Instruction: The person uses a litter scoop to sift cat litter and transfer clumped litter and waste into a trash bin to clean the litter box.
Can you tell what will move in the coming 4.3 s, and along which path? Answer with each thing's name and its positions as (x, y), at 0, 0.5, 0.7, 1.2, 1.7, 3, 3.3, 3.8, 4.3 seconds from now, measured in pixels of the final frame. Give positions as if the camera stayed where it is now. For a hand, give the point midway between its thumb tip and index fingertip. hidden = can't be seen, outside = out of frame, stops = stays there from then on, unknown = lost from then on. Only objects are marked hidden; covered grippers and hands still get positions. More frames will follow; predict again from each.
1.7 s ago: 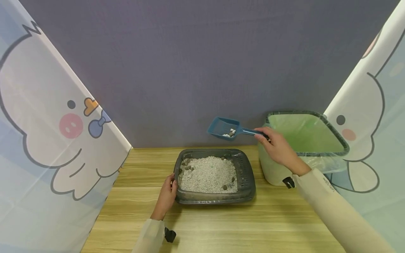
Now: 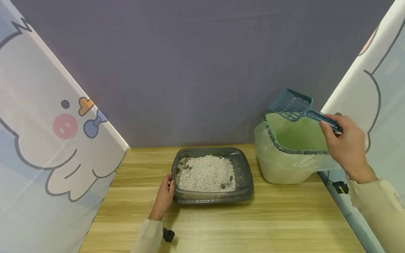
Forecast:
blue plastic litter scoop: (299, 108) (232, 144) (223, 159) (212, 175) (200, 174) (193, 170) (204, 161) (212, 160) (211, 163)
right hand: (329, 120) (255, 151) (239, 162) (222, 175) (209, 179) (208, 172) (220, 165) (230, 168) (229, 170)

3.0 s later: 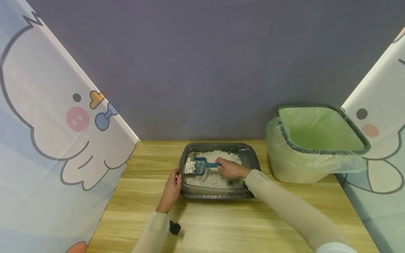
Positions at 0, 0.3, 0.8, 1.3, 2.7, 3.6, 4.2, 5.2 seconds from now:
blue plastic litter scoop: (200, 166) (212, 157) (220, 157) (219, 160) (221, 160) (224, 154) (256, 123) (337, 123)
right hand: (216, 168) (228, 162) (238, 166) (237, 168) (240, 167) (243, 162) (286, 132) (371, 132)

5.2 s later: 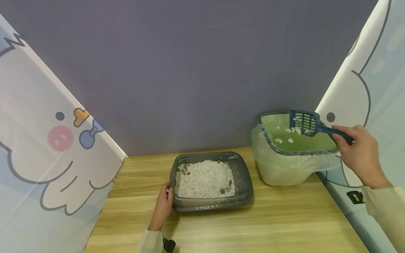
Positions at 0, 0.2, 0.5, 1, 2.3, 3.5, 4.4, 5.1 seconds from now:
blue plastic litter scoop: (313, 125) (311, 124) (313, 123) (267, 132) (213, 176) (200, 168) (190, 171) (197, 172)
right hand: (342, 132) (343, 132) (343, 132) (295, 143) (224, 178) (210, 167) (201, 175) (211, 175)

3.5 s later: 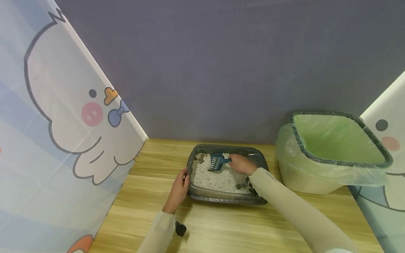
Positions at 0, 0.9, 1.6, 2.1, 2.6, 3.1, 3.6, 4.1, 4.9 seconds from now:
blue plastic litter scoop: (218, 162) (207, 163) (214, 166) (226, 161) (227, 166) (227, 166) (230, 164) (232, 161) (235, 160)
right hand: (228, 162) (218, 168) (229, 171) (243, 172) (243, 176) (243, 176) (247, 175) (249, 173) (253, 170)

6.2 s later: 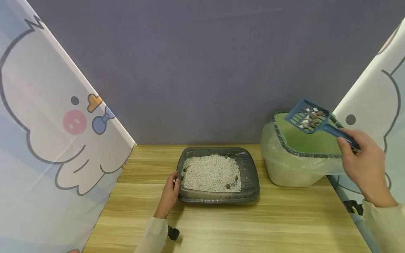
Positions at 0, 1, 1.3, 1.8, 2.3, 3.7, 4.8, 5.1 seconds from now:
blue plastic litter scoop: (316, 121) (336, 124) (320, 122) (244, 160) (232, 178) (232, 178) (213, 183) (208, 183)
right hand: (347, 135) (370, 136) (349, 137) (266, 167) (243, 180) (236, 175) (224, 185) (215, 189)

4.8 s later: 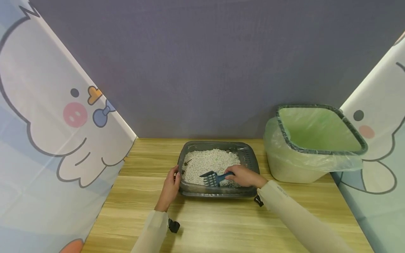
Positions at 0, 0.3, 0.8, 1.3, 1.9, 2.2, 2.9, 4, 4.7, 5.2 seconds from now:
blue plastic litter scoop: (214, 179) (209, 179) (204, 178) (202, 174) (205, 163) (208, 162) (219, 151) (215, 163) (220, 157) (215, 163)
right hand: (225, 180) (216, 185) (211, 183) (211, 178) (222, 173) (227, 173) (237, 166) (235, 173) (238, 171) (235, 174)

